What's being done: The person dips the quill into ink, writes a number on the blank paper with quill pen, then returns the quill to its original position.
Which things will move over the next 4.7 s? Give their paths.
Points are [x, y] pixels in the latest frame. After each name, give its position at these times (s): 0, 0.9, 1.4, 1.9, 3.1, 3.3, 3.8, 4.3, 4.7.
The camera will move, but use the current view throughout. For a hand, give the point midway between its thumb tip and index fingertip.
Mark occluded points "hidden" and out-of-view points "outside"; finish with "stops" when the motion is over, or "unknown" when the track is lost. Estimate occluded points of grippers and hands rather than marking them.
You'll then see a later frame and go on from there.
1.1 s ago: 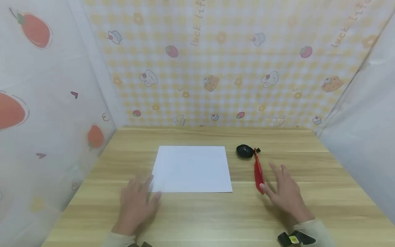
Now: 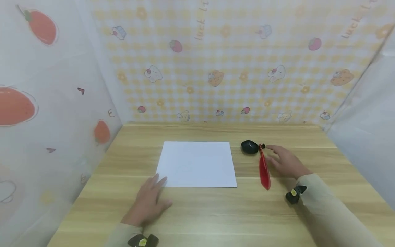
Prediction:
red feather quill pen: [264, 167] [264, 167] [264, 168] [263, 168] [264, 168] [264, 166] [265, 163] [263, 158] [262, 155]

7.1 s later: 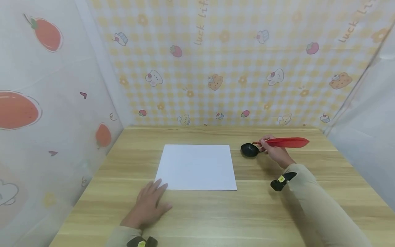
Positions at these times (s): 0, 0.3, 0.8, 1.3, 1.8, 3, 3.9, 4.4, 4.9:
red feather quill pen: [281, 142] [279, 142] [273, 140] [269, 140] [267, 140] [266, 139] [260, 137] [255, 136] [248, 136]
right hand: [259, 141] [257, 142] [254, 143] [253, 145] [252, 146] [252, 145] [244, 142] [238, 141] [231, 142]

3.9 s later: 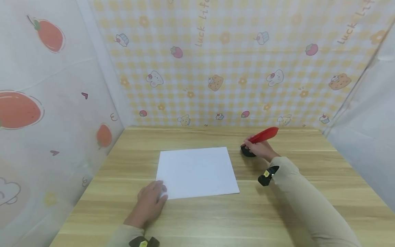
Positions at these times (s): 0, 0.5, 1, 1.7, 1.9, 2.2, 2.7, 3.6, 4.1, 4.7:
red feather quill pen: [260, 137] [255, 137] [248, 136] [238, 137] [236, 138] [232, 139] [227, 140] [218, 143] [214, 142] [210, 143]
right hand: [244, 142] [238, 142] [231, 143] [222, 143] [219, 143] [216, 144] [209, 147] [202, 148] [198, 148] [194, 149]

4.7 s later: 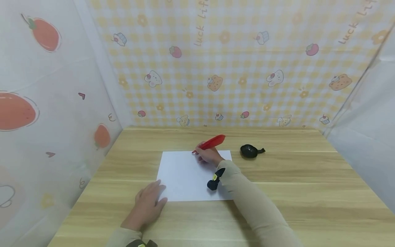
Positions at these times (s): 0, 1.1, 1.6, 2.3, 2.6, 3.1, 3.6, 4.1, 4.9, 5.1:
right hand: [193, 150] [193, 150] [193, 150] [193, 151] [192, 151] [193, 152] [192, 153] [192, 154] [192, 157] [192, 158]

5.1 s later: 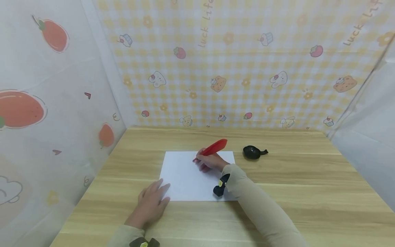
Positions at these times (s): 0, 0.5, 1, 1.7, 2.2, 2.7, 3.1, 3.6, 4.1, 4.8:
red feather quill pen: [211, 150] [211, 152] [211, 154] [212, 157] [212, 158] [212, 160] [213, 161] [214, 163] [215, 166] [216, 167]
right hand: [194, 158] [194, 160] [194, 162] [194, 166] [194, 167] [195, 170] [196, 173] [196, 175] [198, 178] [199, 182]

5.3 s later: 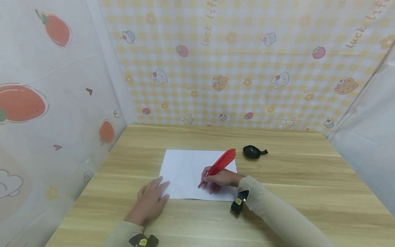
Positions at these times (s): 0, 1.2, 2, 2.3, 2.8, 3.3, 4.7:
red feather quill pen: [218, 167] [222, 165] [224, 161] [224, 160] [223, 158] [221, 156] [219, 150]
right hand: [201, 182] [207, 182] [209, 180] [210, 178] [209, 176] [209, 174] [206, 166]

